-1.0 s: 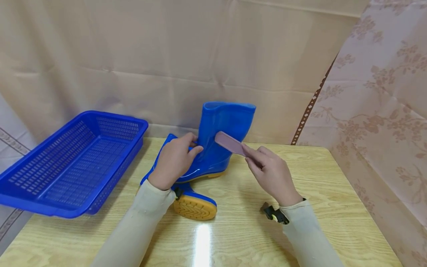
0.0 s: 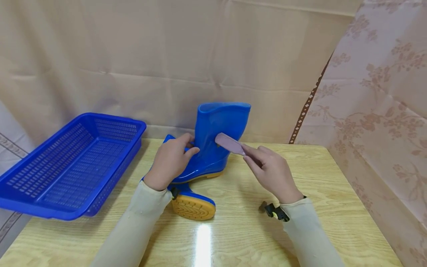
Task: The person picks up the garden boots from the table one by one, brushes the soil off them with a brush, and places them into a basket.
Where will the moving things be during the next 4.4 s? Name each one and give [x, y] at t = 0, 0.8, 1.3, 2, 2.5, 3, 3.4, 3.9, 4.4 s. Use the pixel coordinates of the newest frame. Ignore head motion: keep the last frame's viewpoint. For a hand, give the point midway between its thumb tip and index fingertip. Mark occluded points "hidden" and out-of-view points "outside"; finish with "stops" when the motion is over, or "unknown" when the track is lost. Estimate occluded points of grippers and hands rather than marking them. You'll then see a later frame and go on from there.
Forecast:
lilac scrubbing brush: [236, 148] [230, 151] [236, 153] [231, 154] [234, 157] [234, 149] [237, 155] [225, 165] [228, 166]
right hand: [243, 152] [238, 156] [241, 157] [238, 160] [239, 163] [241, 155] [243, 161] [232, 169] [233, 170]

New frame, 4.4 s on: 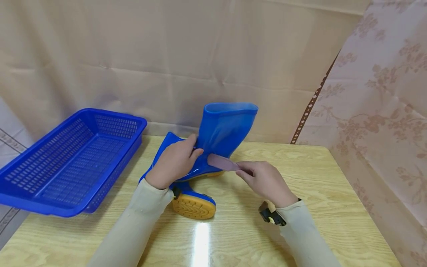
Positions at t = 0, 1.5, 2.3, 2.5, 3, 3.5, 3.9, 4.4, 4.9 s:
lilac scrubbing brush: [230, 165] [234, 161] [266, 127] [271, 127] [261, 146] [261, 146] [258, 148] [257, 151] [254, 152]
left hand: [201, 149] [201, 150] [202, 148] [202, 148] [202, 146] [202, 144] [201, 146] [200, 143] [197, 135]
right hand: [235, 169] [240, 167] [270, 150] [271, 149] [264, 161] [266, 162] [263, 164] stops

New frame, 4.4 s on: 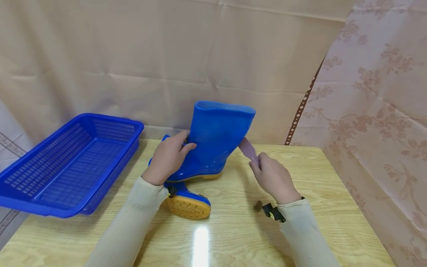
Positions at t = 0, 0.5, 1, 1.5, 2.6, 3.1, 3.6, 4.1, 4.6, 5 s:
blue rubber boot with yellow sole: [208, 147] [206, 142] [206, 140] [192, 129] [96, 111] [85, 119] [85, 127] [76, 131] stops
lilac scrubbing brush: [250, 151] [247, 152] [243, 153] [242, 152] [241, 154] [239, 154] [240, 154] [239, 154] [241, 151] [237, 149]
left hand: [195, 144] [192, 137] [190, 132] [177, 123] [77, 105] [68, 119] [67, 124] [48, 124] [130, 114] [189, 146]
right hand: [255, 165] [253, 165] [249, 165] [249, 166] [248, 167] [247, 168] [247, 168] [246, 168] [249, 165] [247, 162]

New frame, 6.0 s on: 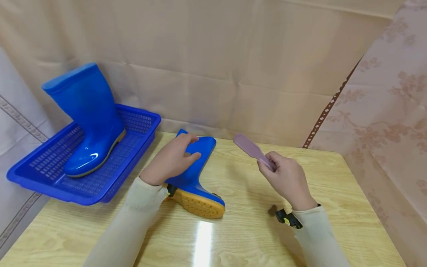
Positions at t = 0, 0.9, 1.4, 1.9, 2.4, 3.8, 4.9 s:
blue rubber boot with yellow sole: [185, 174] [185, 174] [185, 174] [185, 174] [186, 174] [224, 153] [222, 151]
left hand: [201, 147] [207, 155] [185, 153] [166, 151] [167, 157] [199, 146] [202, 140]

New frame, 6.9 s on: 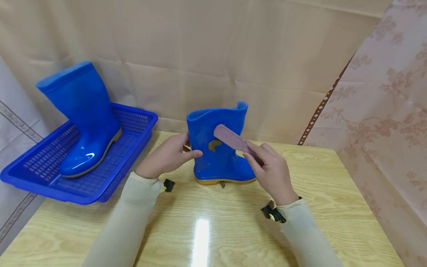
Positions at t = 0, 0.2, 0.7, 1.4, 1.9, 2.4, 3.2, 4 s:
left hand: [204, 144] [204, 146] [204, 141] [201, 139] [199, 132] [200, 137] stops

